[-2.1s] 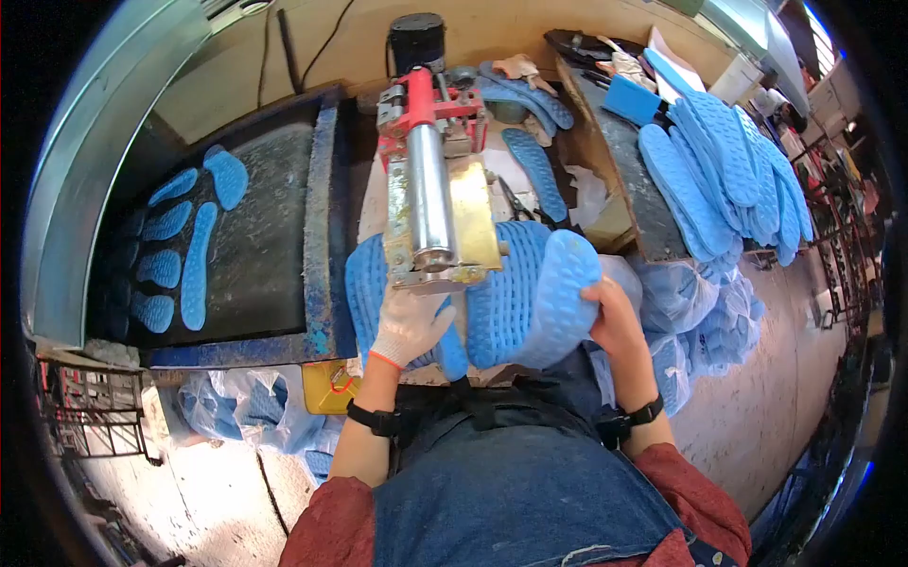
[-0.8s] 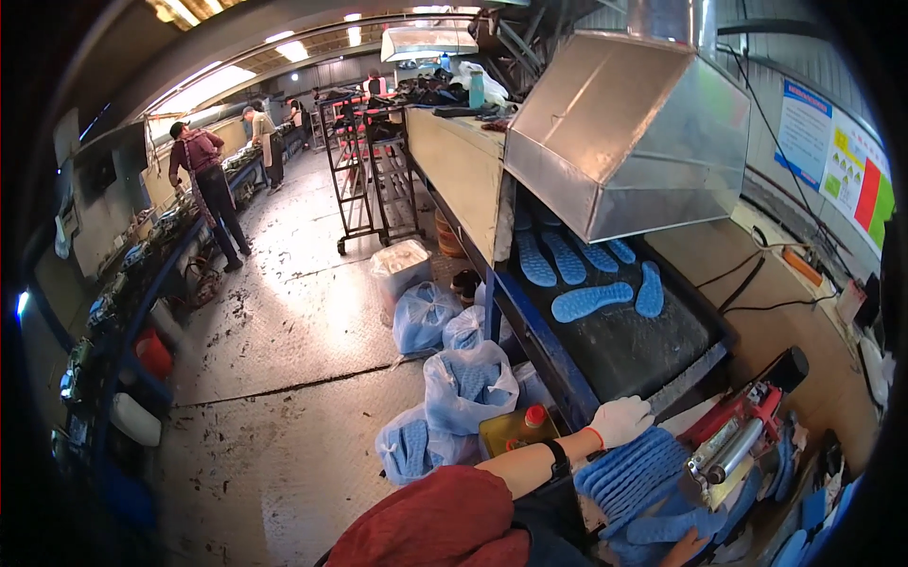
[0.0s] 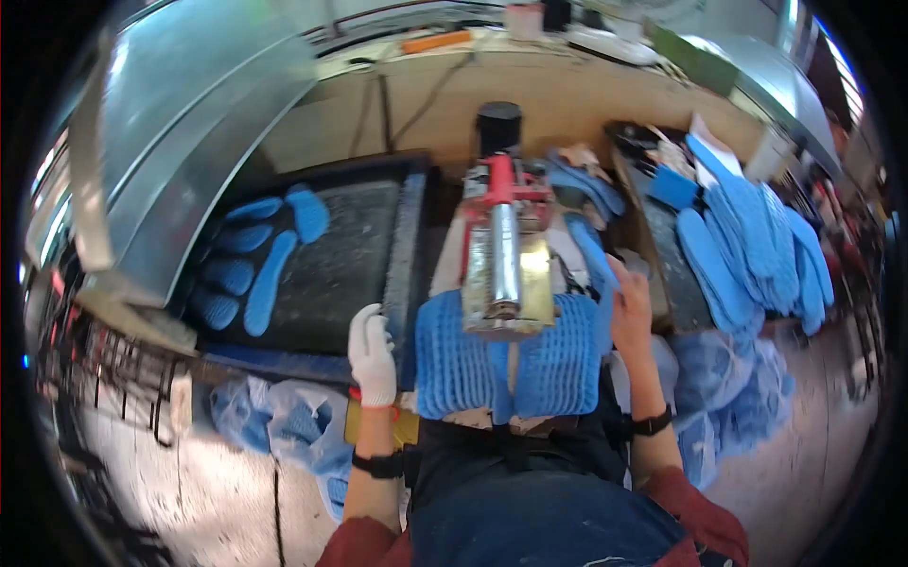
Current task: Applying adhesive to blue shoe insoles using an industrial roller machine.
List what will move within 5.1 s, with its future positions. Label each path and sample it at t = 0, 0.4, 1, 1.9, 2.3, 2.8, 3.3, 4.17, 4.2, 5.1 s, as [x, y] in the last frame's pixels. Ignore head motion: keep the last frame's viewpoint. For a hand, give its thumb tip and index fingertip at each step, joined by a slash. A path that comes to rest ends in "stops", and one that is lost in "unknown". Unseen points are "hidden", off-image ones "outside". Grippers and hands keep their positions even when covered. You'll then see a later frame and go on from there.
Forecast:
blue textured insole: [600, 276] [524, 266] [457, 352] [323, 306] stops
blue textured insole: hidden hidden hidden [547, 248] [501, 260] [435, 348] [348, 263] [318, 264] stops
blue textured insole: hidden hidden hidden hidden hidden hidden [552, 373] [496, 266] [484, 268] [355, 220]
left hand: [376, 321]/[379, 308] [467, 240]/[467, 198] [415, 323]/[455, 324] [440, 262]/[442, 222] [437, 258]/[446, 230] [386, 327]/[424, 316] [336, 256]/[317, 245] [443, 266]/[440, 239] [440, 274]/[438, 247] [321, 210]/[338, 204]
right hand: [619, 295]/[614, 266] [560, 301]/[549, 266] [499, 353]/[504, 330] [579, 264]/[550, 239] [565, 333]/[569, 327] [537, 343]/[539, 325] [548, 334]/[550, 323] [548, 331]/[543, 325] [531, 340]/[528, 334] [590, 317]/[592, 295]

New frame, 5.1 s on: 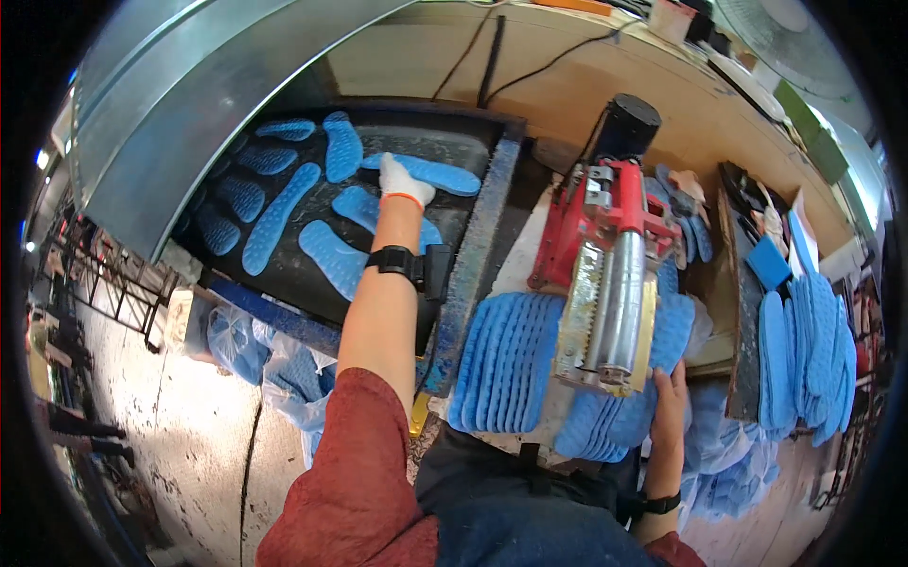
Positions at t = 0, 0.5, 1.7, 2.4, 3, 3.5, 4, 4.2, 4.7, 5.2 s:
blue textured insole: [424, 173] [405, 173] stops
blue textured insole: [660, 357] [603, 294] [416, 134] [403, 135] stops
stack of blue insoles: [505, 361] [505, 361] [505, 361] [508, 373] [496, 376] [508, 382] [506, 388] [507, 392] [513, 394] hidden
stack of blue insoles: [599, 422] [599, 422] [599, 422] [609, 409] [609, 398] [600, 396] [587, 389] [603, 386] stops
black scissors: hidden hidden hidden hidden [671, 339] [671, 339] [671, 339] [671, 339] [651, 326] [644, 327]
left hand: [386, 151]/[408, 149] [566, 214]/[568, 174] [386, 116]/[412, 126] [534, 331]/[511, 292] [509, 318]/[504, 281] [511, 284]/[529, 283] [560, 362]/[560, 328] [557, 361]/[557, 328] [530, 323]/[568, 320] unknown
right hand: [656, 371]/[663, 346] [657, 335]/[650, 311] [593, 391]/[604, 372] [594, 387]/[615, 362] [609, 379]/[664, 357] [591, 377]/[637, 342] [588, 367]/[630, 337] [639, 353]/[660, 337] [641, 347]/[646, 343] [651, 341]/[659, 338]

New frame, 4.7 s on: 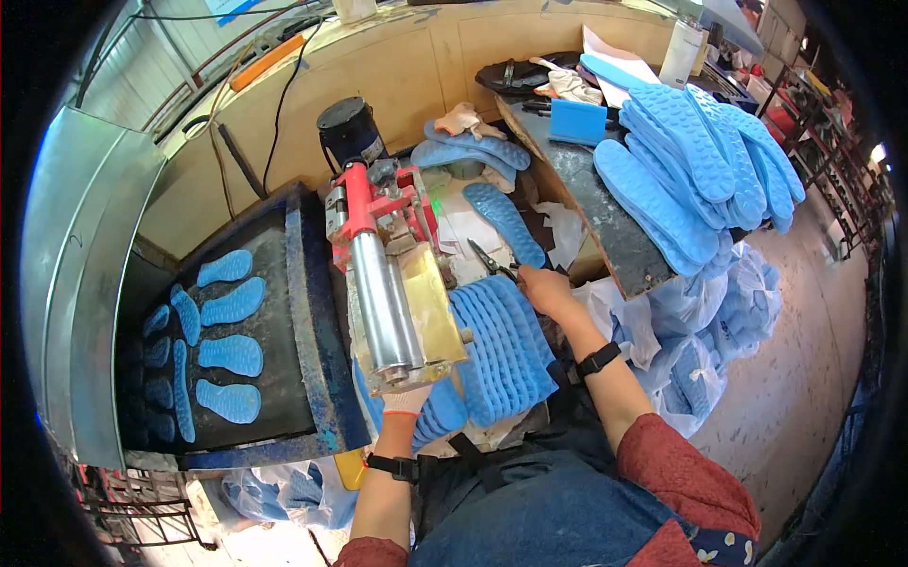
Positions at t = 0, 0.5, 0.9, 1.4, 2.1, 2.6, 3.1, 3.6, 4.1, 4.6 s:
stack of blue insoles: [428, 405] hidden hidden hidden [413, 393] [409, 397] [408, 394] [364, 390] [370, 387] [376, 383]
stack of blue insoles: [501, 349] [501, 349] [501, 349] [503, 352] [505, 347] [502, 348] [507, 354] [502, 355] [506, 360] [523, 330]
black scissors: [502, 268] [505, 270] [486, 238] stops
right hand: [521, 286]/[524, 278] [528, 273]/[535, 265] [513, 225]/[518, 222] [492, 304]/[493, 281] [474, 354]/[479, 310] [472, 348]/[478, 307] [479, 356]/[482, 311] [475, 375]/[479, 328] [475, 380]/[479, 336] [481, 372]/[485, 327]

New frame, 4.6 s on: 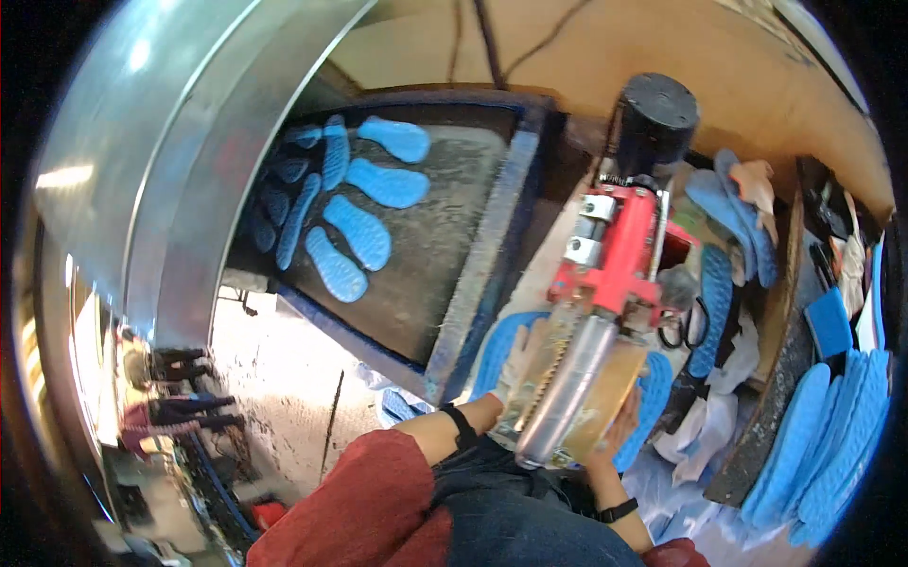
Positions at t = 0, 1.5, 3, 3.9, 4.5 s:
blue textured insole: hidden hidden [626, 409] [509, 345] [515, 331]
stack of blue insoles: [504, 352] [496, 391] [494, 449] stops
stack of blue insoles: [641, 404] [613, 417] [623, 419] stops
left hand: [554, 375]/[562, 342] [572, 366]/[577, 336] [482, 383]/[488, 356] [511, 371]/[513, 344] [505, 336]/[513, 300]
right hand: [585, 409]/[621, 385] [616, 392]/[636, 378] [638, 411]/[650, 404] [597, 390]/[602, 383] [598, 390]/[602, 384]

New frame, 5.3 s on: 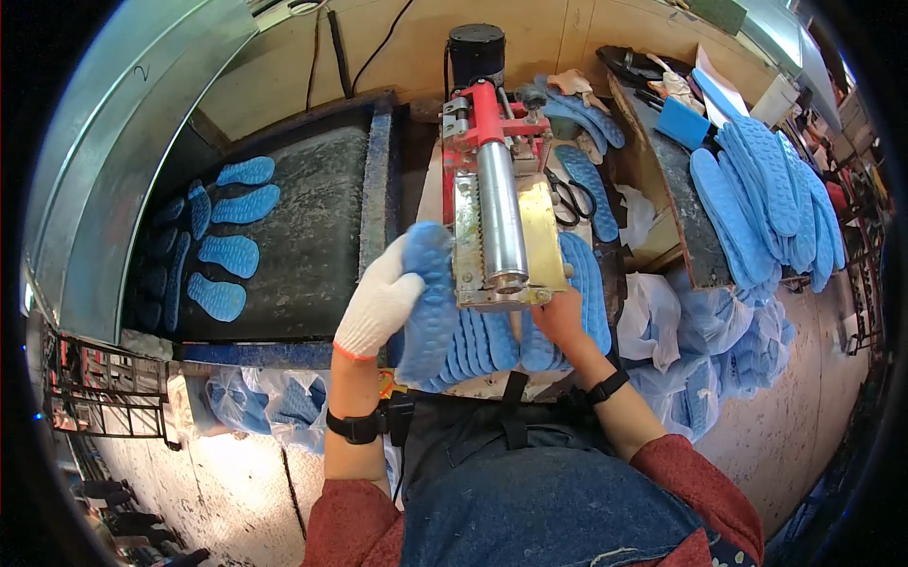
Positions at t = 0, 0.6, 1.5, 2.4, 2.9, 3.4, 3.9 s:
blue textured insole: [427, 302] [427, 237] [431, 285] [407, 267] [398, 261] [441, 208] [430, 214]
left hand: [419, 278]/[433, 236] [435, 257]/[423, 230] [411, 263]/[416, 234] [448, 278]/[446, 265] [425, 279]/[428, 259] [460, 256]/[444, 237] [454, 255]/[445, 235]

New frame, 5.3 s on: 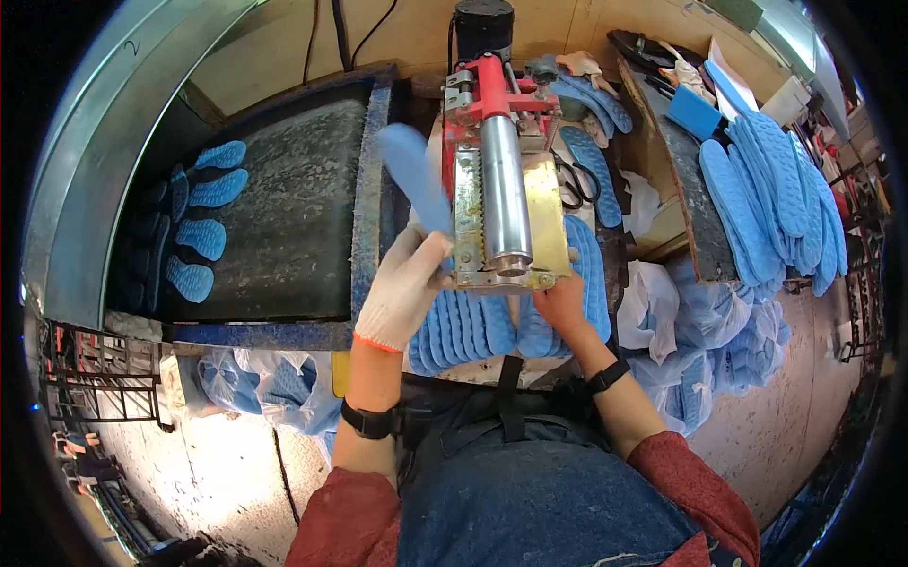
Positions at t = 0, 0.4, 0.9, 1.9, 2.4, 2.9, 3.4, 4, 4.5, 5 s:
blue textured insole: [423, 187] [437, 188] [420, 218] [449, 309] [600, 264] [547, 185] [417, 283] [243, 269] [241, 278] [241, 278]
blue textured insole: hidden hidden hidden hidden hidden hidden hidden [563, 307] [528, 183] [450, 212]
left hand: [439, 236]/[446, 230] [456, 235]/[450, 211] [420, 267]/[416, 251] [432, 334]/[432, 310] [374, 314]/[385, 295] [446, 181]/[445, 138] [385, 251]/[432, 241] [220, 261]/[224, 270] [411, 165]/[419, 115] [398, 229]/[440, 207]
right hand: [533, 278]/[535, 270] [534, 279]/[536, 271] [535, 282]/[537, 275] [478, 312]/[477, 306] [619, 267]/[617, 237] [610, 226]/[600, 212] [498, 276]/[491, 259] [562, 255]/[557, 238] [579, 204]/[555, 179] [545, 287]/[550, 270]

